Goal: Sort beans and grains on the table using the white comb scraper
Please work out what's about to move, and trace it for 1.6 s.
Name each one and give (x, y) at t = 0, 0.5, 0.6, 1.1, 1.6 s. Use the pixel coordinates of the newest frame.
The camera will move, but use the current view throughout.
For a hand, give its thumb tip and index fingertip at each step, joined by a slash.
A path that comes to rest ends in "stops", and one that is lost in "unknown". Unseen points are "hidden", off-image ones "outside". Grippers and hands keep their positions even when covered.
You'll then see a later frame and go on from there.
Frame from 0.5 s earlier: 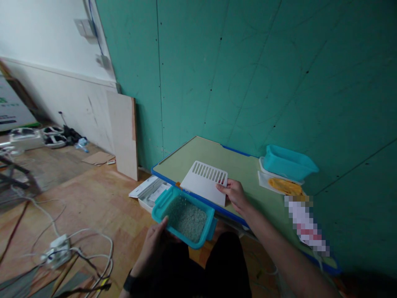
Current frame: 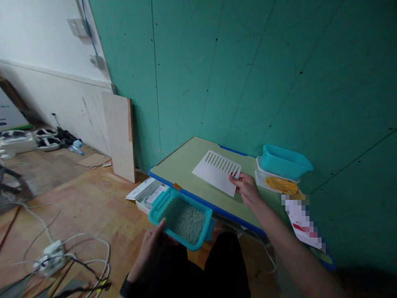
white comb scraper: (217, 172) (229, 160) (225, 161) (214, 165) (234, 177)
right hand: (227, 176)/(229, 176) (235, 163)/(237, 164) (231, 164)/(234, 166) (222, 171)/(222, 171) (245, 183)/(244, 184)

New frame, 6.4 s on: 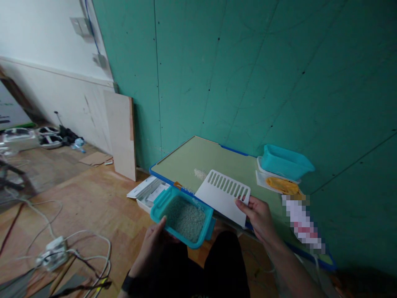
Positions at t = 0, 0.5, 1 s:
white comb scraper: (223, 196) (215, 186) (211, 185)
right hand: (236, 199)/(234, 199) (224, 190)/(225, 190) (220, 188)/(222, 188)

